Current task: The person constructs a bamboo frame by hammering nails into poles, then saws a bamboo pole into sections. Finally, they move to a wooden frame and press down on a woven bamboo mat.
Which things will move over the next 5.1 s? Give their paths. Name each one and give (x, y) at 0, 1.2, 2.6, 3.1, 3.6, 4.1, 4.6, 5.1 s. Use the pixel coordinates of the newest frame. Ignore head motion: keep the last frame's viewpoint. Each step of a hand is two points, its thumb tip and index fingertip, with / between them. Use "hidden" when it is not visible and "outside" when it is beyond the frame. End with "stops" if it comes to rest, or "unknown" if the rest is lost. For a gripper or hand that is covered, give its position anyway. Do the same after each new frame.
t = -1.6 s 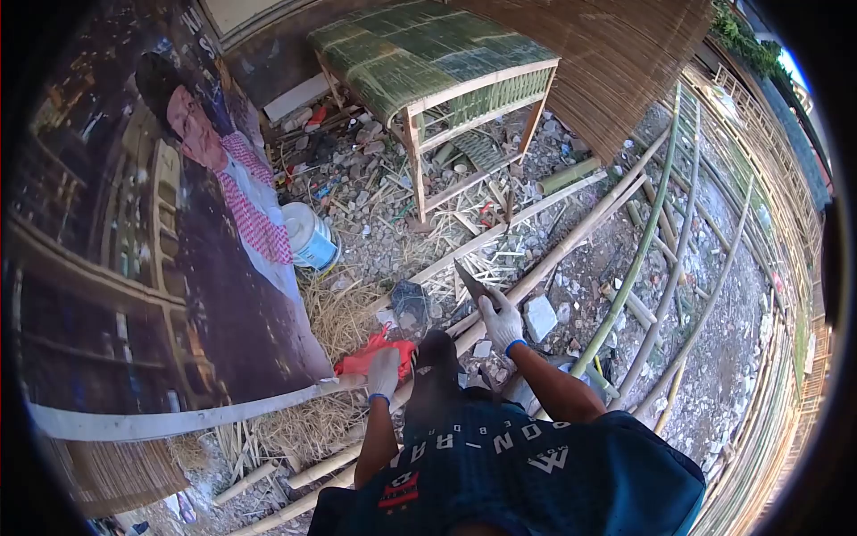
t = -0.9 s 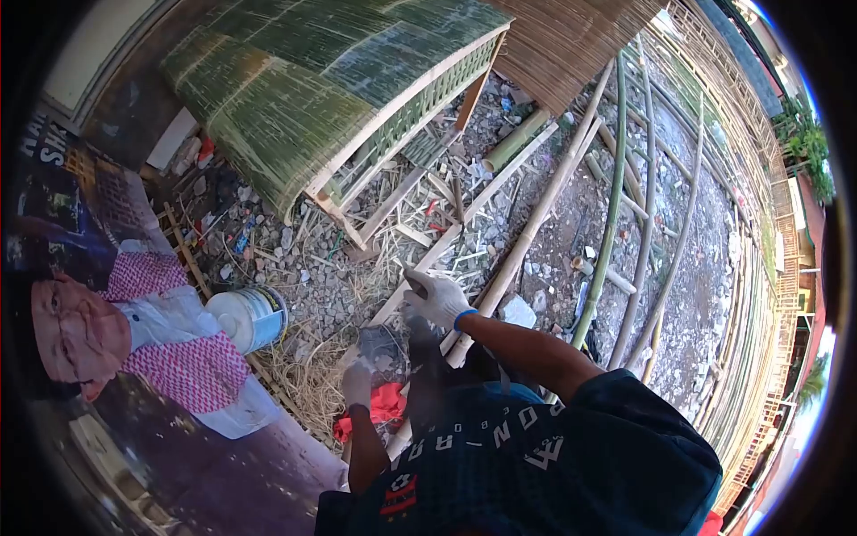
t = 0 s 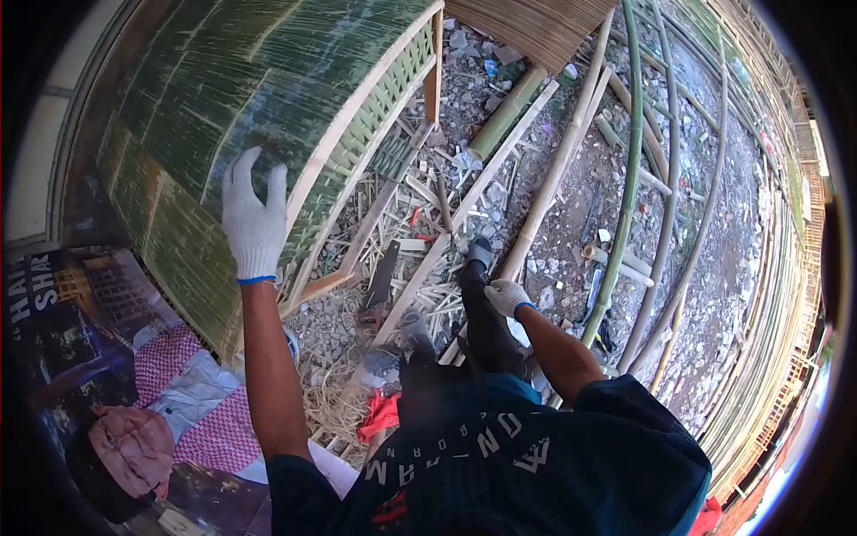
left hand: (279, 166)/(254, 150) (262, 151)/(236, 150) (262, 150)/(231, 146) (246, 175)/(224, 188) outside outside outside outside
right hand: (487, 282)/(492, 286) (438, 235)/(439, 241) (582, 170)/(581, 179) outside outside outside outside outside

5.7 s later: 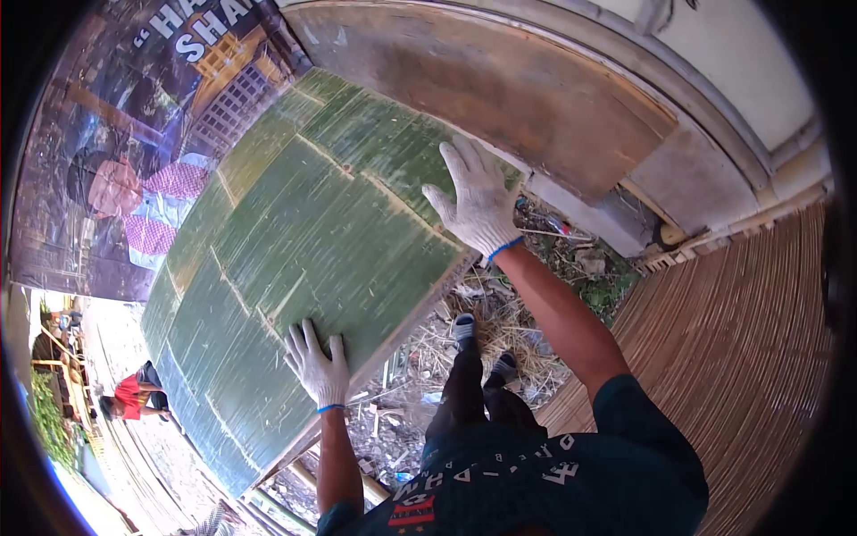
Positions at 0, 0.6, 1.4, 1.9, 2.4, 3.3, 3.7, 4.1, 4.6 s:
left hand: (336, 339)/(303, 322) (305, 241)/(279, 228) (306, 232)/(282, 223) (305, 233)/(283, 223) (328, 252)/(304, 226) (307, 229)/(283, 217) (306, 226)/(282, 217) (319, 262)/(292, 249) (316, 369)/(287, 358)
right hand: (432, 188)/(451, 146) (427, 188)/(444, 149) (350, 132)/(363, 151) (438, 126)/(442, 142) (393, 229)/(392, 194) (391, 229)/(392, 195) (388, 224)/(388, 190) (391, 225)/(390, 192) (397, 228)/(394, 197)

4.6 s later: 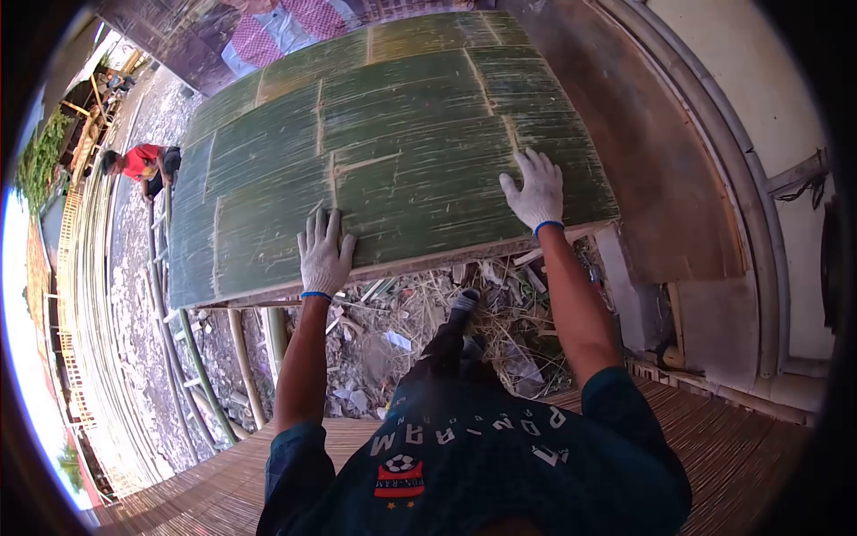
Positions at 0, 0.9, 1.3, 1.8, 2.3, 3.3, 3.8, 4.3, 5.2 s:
left hand: (351, 237)/(332, 211) (316, 216)/(300, 192) (314, 225)/(305, 199) (214, 254)/(208, 239) (196, 259)/(193, 253) stops
right hand: (505, 176)/(519, 152) (394, 208)/(409, 179) (400, 200)/(409, 177) (405, 199)/(418, 178) (401, 199)/(421, 178) (404, 197)/(421, 184) stops

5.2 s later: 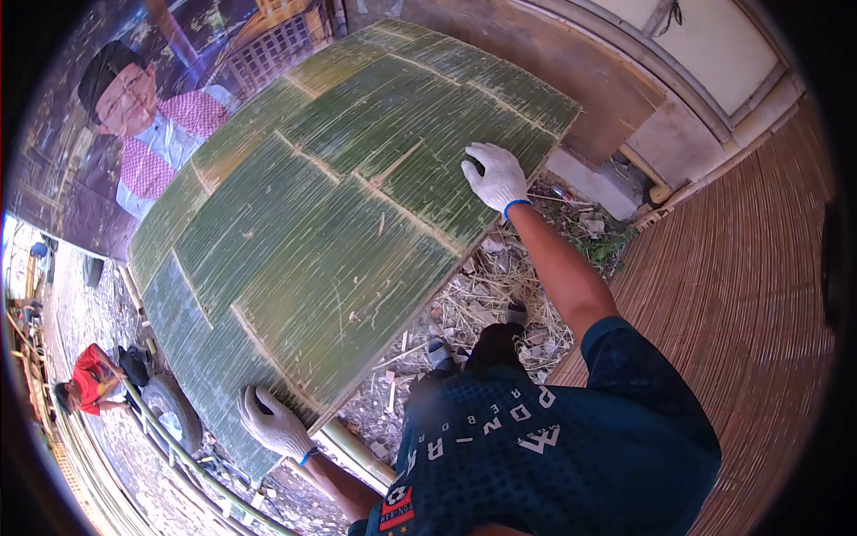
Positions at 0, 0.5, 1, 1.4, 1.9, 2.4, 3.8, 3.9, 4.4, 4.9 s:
left hand: (257, 390)/(250, 390) (258, 387)/(250, 389) (257, 389)/(250, 390) (256, 393)/(250, 391) (254, 392)/(250, 390) (254, 393)/(250, 392) (265, 394)/(262, 391) (267, 395)/(265, 391) (276, 398)/(273, 394) (281, 398)/(273, 390)
right hand: (466, 161)/(472, 149) (471, 157)/(476, 149) (470, 160)/(475, 148) (468, 162)/(473, 150) (469, 165)/(473, 152) (468, 163)/(471, 151) (461, 172)/(472, 159) (451, 188)/(465, 169) (429, 249)/(447, 219) (482, 354)/(488, 346)

